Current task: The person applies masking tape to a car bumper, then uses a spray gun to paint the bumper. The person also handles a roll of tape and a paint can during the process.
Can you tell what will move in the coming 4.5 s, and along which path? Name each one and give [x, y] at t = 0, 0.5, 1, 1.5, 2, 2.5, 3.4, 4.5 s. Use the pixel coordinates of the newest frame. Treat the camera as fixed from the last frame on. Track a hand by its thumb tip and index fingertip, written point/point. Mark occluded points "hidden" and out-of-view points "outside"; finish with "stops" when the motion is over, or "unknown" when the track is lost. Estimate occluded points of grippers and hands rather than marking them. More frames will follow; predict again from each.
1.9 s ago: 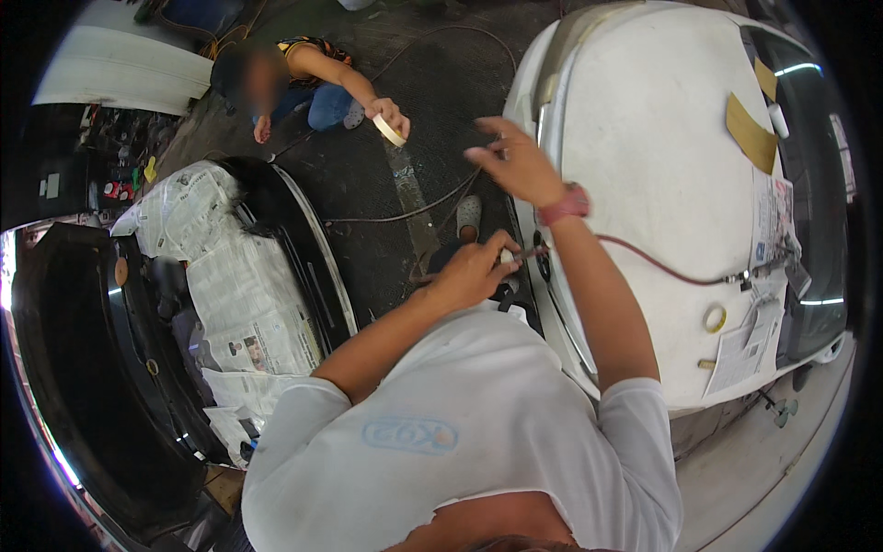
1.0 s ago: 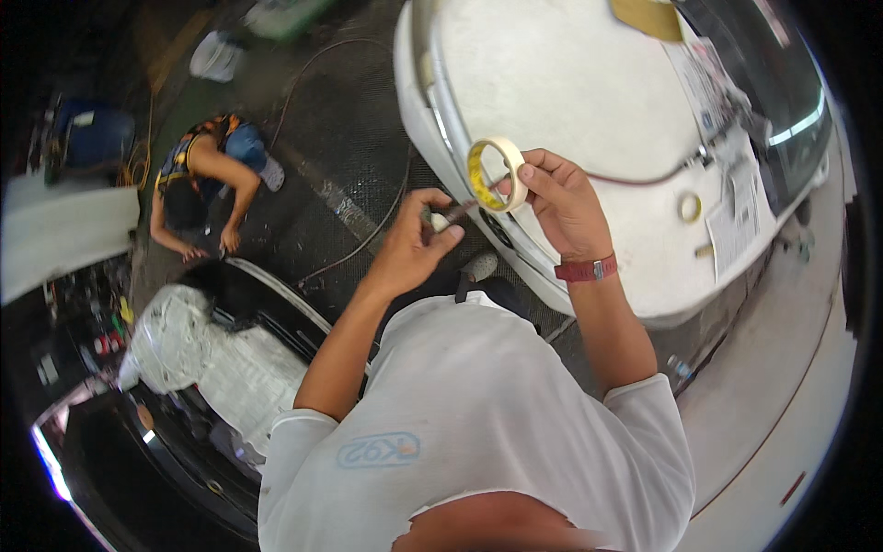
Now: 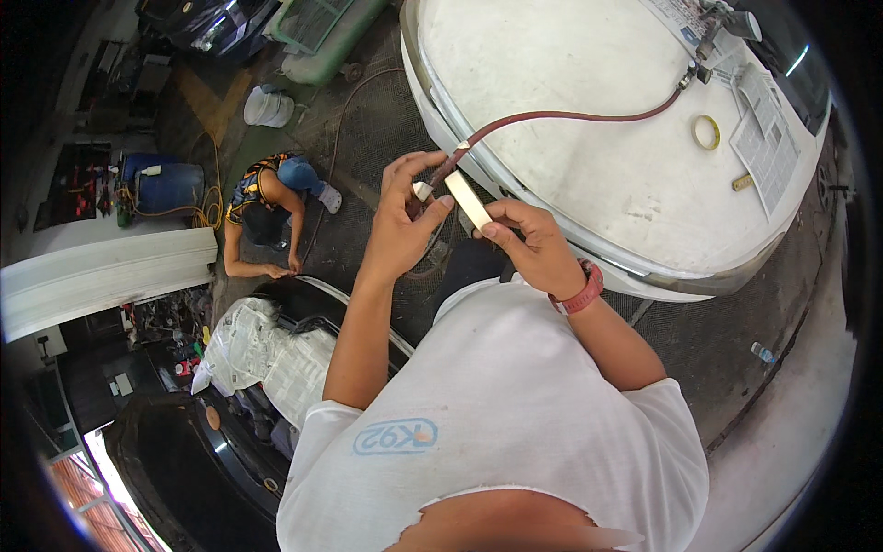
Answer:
cream masking tape roll with yellow core: [469, 201] [459, 211] [482, 209] [491, 218] [480, 228] [480, 230] [515, 232] [495, 215]
red air hose: [499, 123] [499, 117] [502, 120] [505, 130] [507, 141] [507, 144] [504, 139] [500, 151]
left hand: [445, 193]/[446, 169] [447, 193]/[454, 177] [455, 214]/[455, 192] [461, 232]/[465, 213] [453, 235]/[462, 217] [452, 239]/[466, 220] [463, 231]/[462, 203] [437, 226]/[421, 203]
right hand: [482, 236]/[477, 223] [478, 249]/[466, 228] [492, 234]/[479, 214] [497, 239]/[482, 223] [488, 248]/[470, 231] [492, 247]/[474, 233] [512, 200]/[502, 205] [498, 213]/[501, 222]

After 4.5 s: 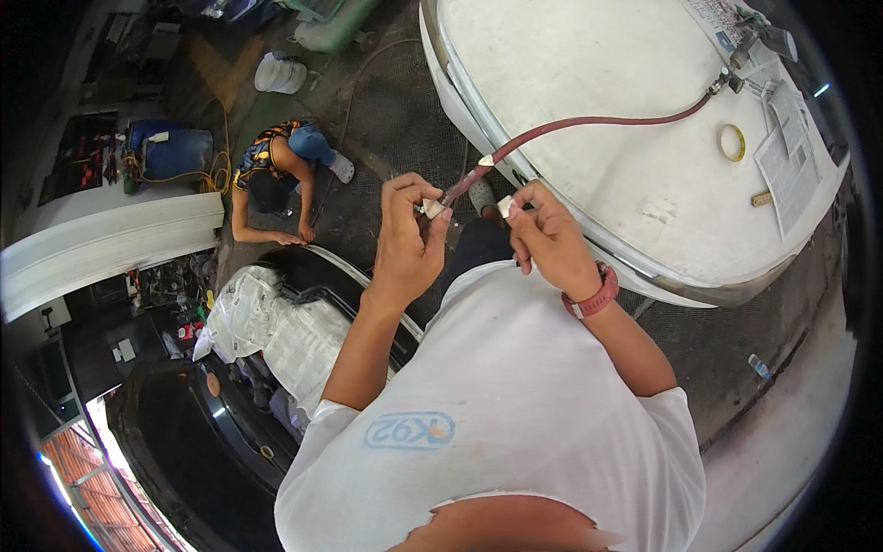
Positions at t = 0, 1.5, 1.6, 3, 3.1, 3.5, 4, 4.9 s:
cream masking tape roll with yellow core: [508, 210] [514, 212] [514, 212] [488, 243] [484, 244] [482, 255] [471, 244] [455, 216]
red air hose: [519, 141] [540, 169] [540, 169] [522, 161] [519, 163] [520, 166] [522, 172] [547, 163]
left hand: [446, 214]/[431, 190] [469, 263]/[476, 248] [469, 264]/[476, 249] [459, 230]/[452, 221] [455, 232]/[452, 221] [457, 236]/[455, 227] [450, 224]/[451, 221] [463, 238]/[465, 235]
right hand: [511, 206]/[513, 215] [524, 202]/[526, 180] [525, 202]/[527, 180] [471, 225]/[478, 237] [466, 223]/[475, 237] [463, 231]/[469, 241] [472, 247]/[468, 237] [447, 212]/[450, 201]

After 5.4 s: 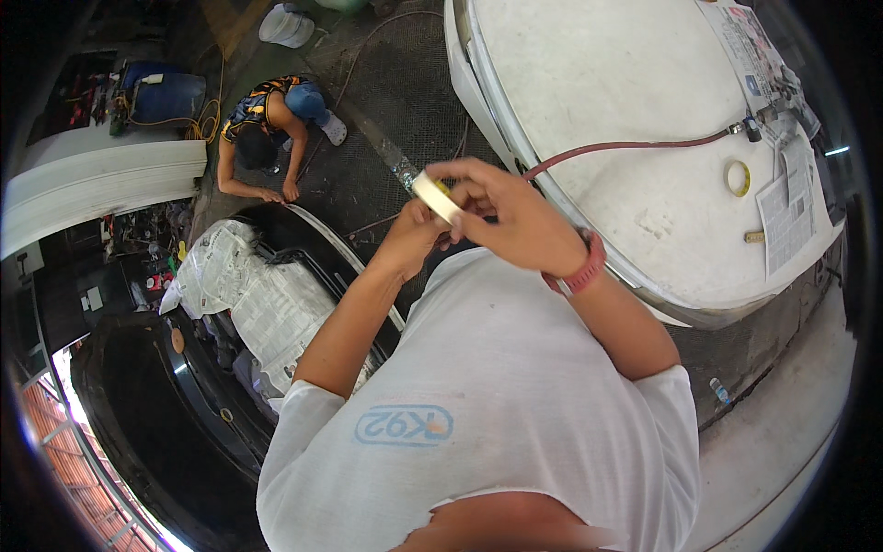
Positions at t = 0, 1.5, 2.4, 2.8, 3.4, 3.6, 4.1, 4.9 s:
cream masking tape roll with yellow core: [437, 197] [478, 160] [482, 222] [494, 204] [480, 156] [459, 153] [503, 213] [449, 157]
red air hose: [549, 163] [544, 141] [547, 141] [538, 141] [570, 130] [552, 142] [542, 142] [547, 134]
left hand: [460, 212]/[463, 202] [472, 197]/[474, 182] [464, 200]/[462, 175] [464, 191]/[469, 188] [479, 202]/[459, 169] [465, 194]/[441, 163] [462, 187]/[449, 172] [473, 195]/[454, 155]
right hand: [458, 222]/[435, 177] [532, 172]/[554, 143] [484, 203]/[487, 161] [506, 218]/[505, 208] [475, 166]/[482, 125] [447, 173]/[452, 119] [507, 209]/[502, 210] [432, 190]/[430, 141]

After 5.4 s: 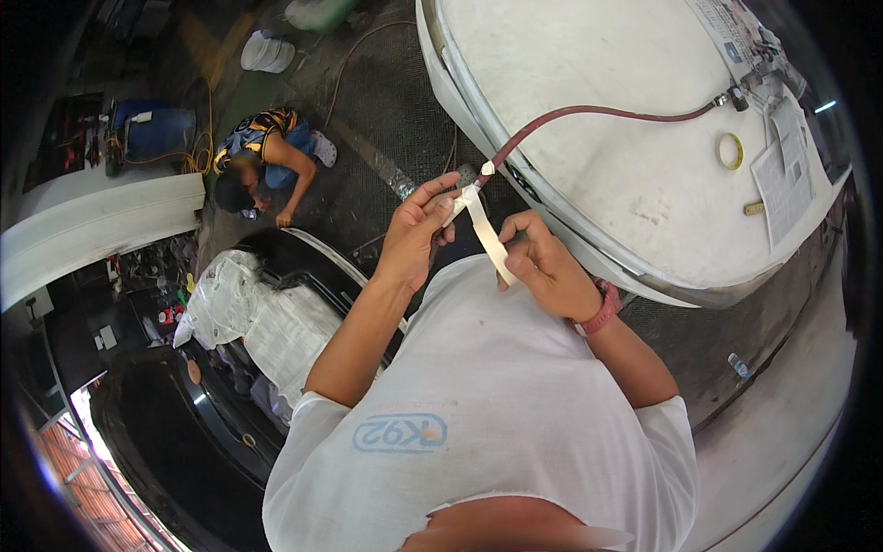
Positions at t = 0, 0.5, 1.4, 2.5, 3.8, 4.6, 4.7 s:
cream masking tape roll with yellow core: [501, 253] [453, 186] [466, 251] [428, 181] [448, 183] [377, 171] [369, 193]
red air hose: [517, 138] [515, 135] [515, 142] [509, 143] [502, 124] [502, 116] [496, 119]
left hand: [451, 201]/[456, 179] [448, 201]/[441, 183] [456, 189]/[471, 190] [444, 208]/[444, 186] [427, 208]/[418, 168] [435, 203]/[362, 161] [421, 199]/[354, 167]
right hand: [500, 257]/[498, 235] [482, 197]/[477, 191] [476, 299]/[470, 258] [462, 195]/[453, 184] [468, 209]/[461, 200] [368, 184]/[365, 161] [365, 212]/[353, 190]

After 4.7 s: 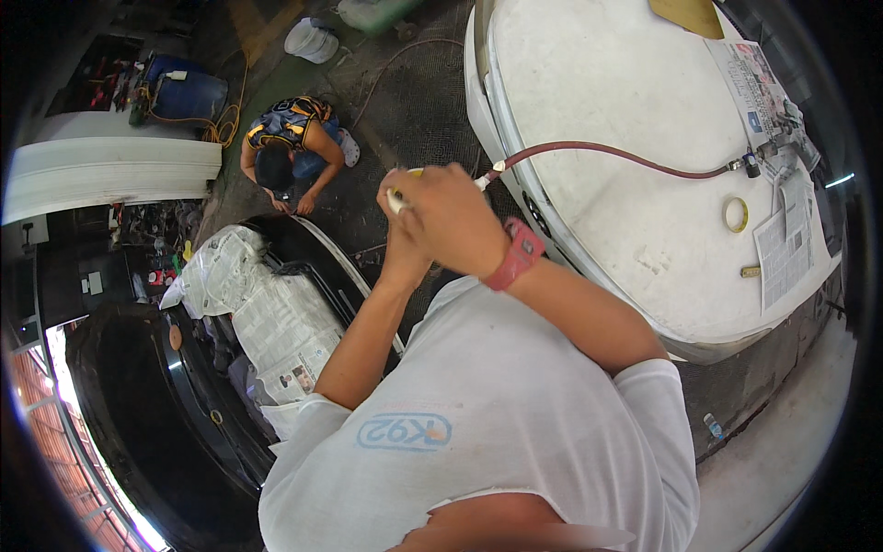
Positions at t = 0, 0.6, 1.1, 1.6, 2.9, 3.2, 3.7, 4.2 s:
cream masking tape roll with yellow core: [404, 193] [468, 204] [447, 176] [407, 188] [424, 177] [416, 244] [473, 207] [445, 169]
left hand: [447, 211]/[390, 168] [440, 207]/[433, 171] [454, 211]/[412, 157] [444, 209]/[384, 172] [455, 208]/[401, 161] [444, 220]/[412, 171] [450, 208]/[454, 192] [449, 209]/[458, 193]
right hand: [397, 211]/[390, 187] [482, 228]/[478, 217] [488, 191]/[492, 168] [411, 208]/[394, 183] [418, 183]/[413, 151] [421, 278]/[403, 241] [492, 219]/[493, 206] [508, 190]/[518, 175]

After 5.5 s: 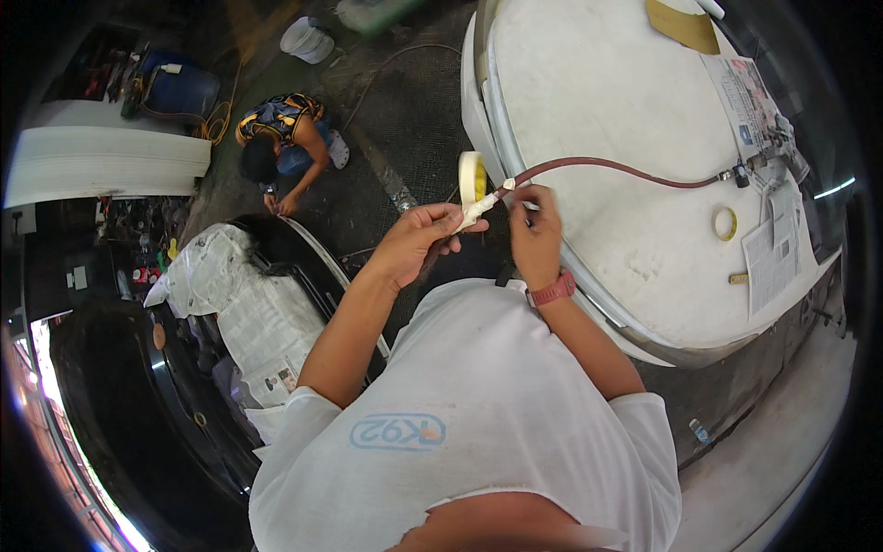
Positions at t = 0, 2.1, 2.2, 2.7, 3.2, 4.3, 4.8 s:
cream masking tape roll with yellow core: [472, 179] [497, 196] [479, 188] [477, 211] hidden hidden hidden
red air hose: [541, 167] [548, 167] [553, 167] [539, 159] [547, 155] [531, 167] [515, 236]
left hand: [461, 212]/[477, 214] [483, 211]/[499, 233] [486, 211]/[508, 229] [462, 211]/[474, 199] [487, 195]/[476, 193] [475, 206]/[469, 196] [474, 278]/[463, 264]
right hand: [510, 204]/[514, 184] [512, 235]/[511, 223] [514, 212]/[514, 202] [466, 228]/[477, 174] [490, 211]/[482, 210] [751, 156]/[760, 151] [775, 124]/[766, 120]

